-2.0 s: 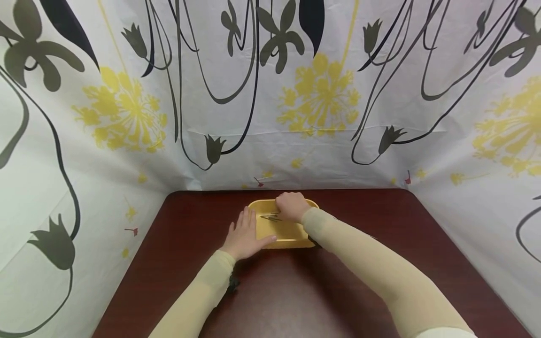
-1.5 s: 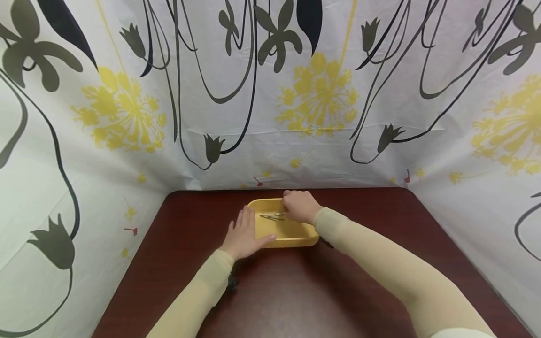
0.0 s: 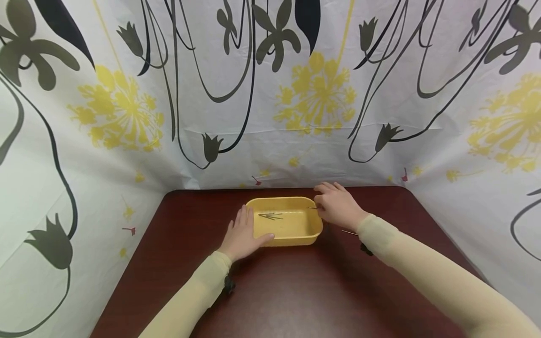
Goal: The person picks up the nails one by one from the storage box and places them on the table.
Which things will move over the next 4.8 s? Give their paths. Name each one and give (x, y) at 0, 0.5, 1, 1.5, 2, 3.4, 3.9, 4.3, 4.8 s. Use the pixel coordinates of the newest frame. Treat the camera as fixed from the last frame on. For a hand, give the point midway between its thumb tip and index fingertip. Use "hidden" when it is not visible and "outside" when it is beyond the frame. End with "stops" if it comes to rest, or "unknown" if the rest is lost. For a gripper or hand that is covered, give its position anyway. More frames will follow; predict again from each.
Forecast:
thin metal nail: (314, 208) (330, 206) (337, 222) (337, 223) (338, 223) hidden hidden hidden hidden
right hand: (324, 210) (342, 210) (349, 224) (350, 234) (349, 236) (322, 216) (319, 219) unknown

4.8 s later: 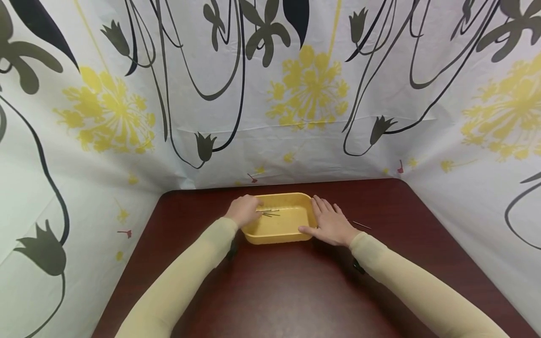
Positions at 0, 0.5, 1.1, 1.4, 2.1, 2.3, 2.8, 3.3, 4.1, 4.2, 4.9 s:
thin metal nail: hidden hidden hidden hidden hidden hidden hidden hidden (258, 209) (255, 208) (231, 209)
left hand: (267, 209) (269, 208) (268, 213) (271, 215) (275, 214) (274, 217) (276, 219) (271, 221) (254, 213) (251, 210) (229, 213)

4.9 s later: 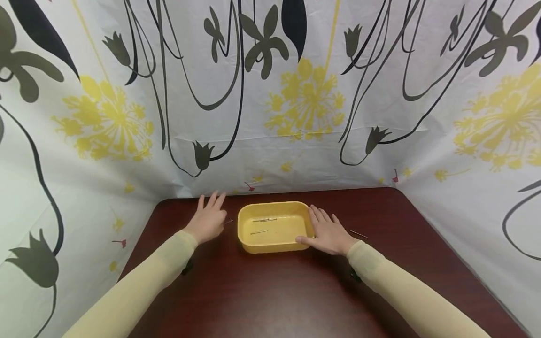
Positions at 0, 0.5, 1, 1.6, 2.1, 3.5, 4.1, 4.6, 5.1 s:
thin metal nail: (228, 222) (212, 229) (203, 235) (203, 237) (197, 237) stops
left hand: (227, 225) (210, 233) (200, 237) (201, 240) (214, 219) (251, 211) (261, 218) (264, 224) (263, 230)

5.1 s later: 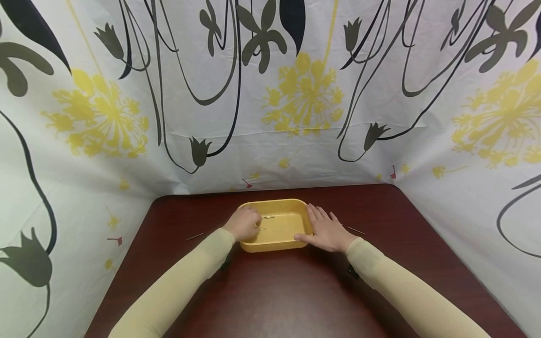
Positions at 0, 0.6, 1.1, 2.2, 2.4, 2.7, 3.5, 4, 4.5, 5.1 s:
thin metal nail: (261, 229) hidden hidden (261, 220) (261, 219) (256, 218) (238, 212) (224, 218) (211, 223) (209, 231)
left hand: (261, 228) (261, 228) (264, 229) (259, 223) (258, 221) (256, 219) (237, 215) (223, 223) (212, 228) (209, 236)

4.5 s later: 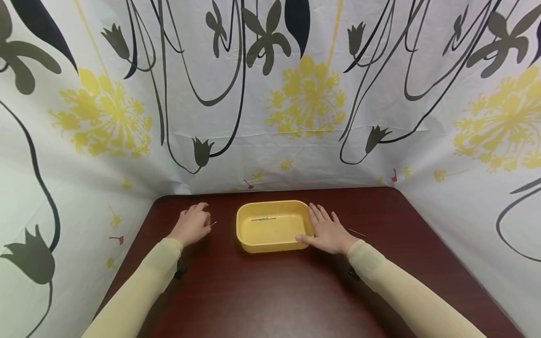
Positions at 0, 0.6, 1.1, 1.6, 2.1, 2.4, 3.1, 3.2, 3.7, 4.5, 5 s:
thin metal nail: (213, 223) (211, 232) (210, 234) hidden hidden hidden hidden hidden hidden hidden hidden
left hand: (214, 228) (210, 236) (211, 235) (218, 224) (226, 212) (232, 209) (246, 207) (248, 207) (255, 208) (261, 206) (266, 207)

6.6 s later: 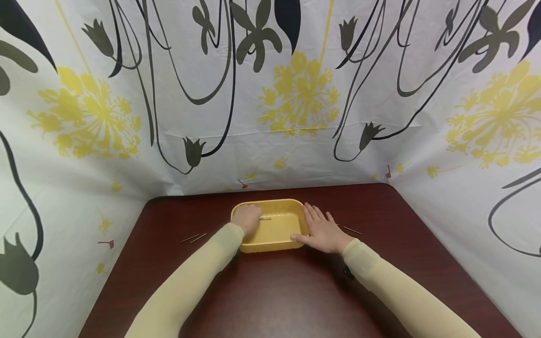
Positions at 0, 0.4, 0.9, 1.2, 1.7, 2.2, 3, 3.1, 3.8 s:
thin metal nail: (264, 219) (264, 221) (263, 221) (263, 220) (260, 218) (256, 216) (243, 214) (240, 214) hidden
left hand: (259, 219) (259, 219) (258, 221) (258, 221) (258, 219) (255, 216) (245, 213) (242, 213) (226, 222)

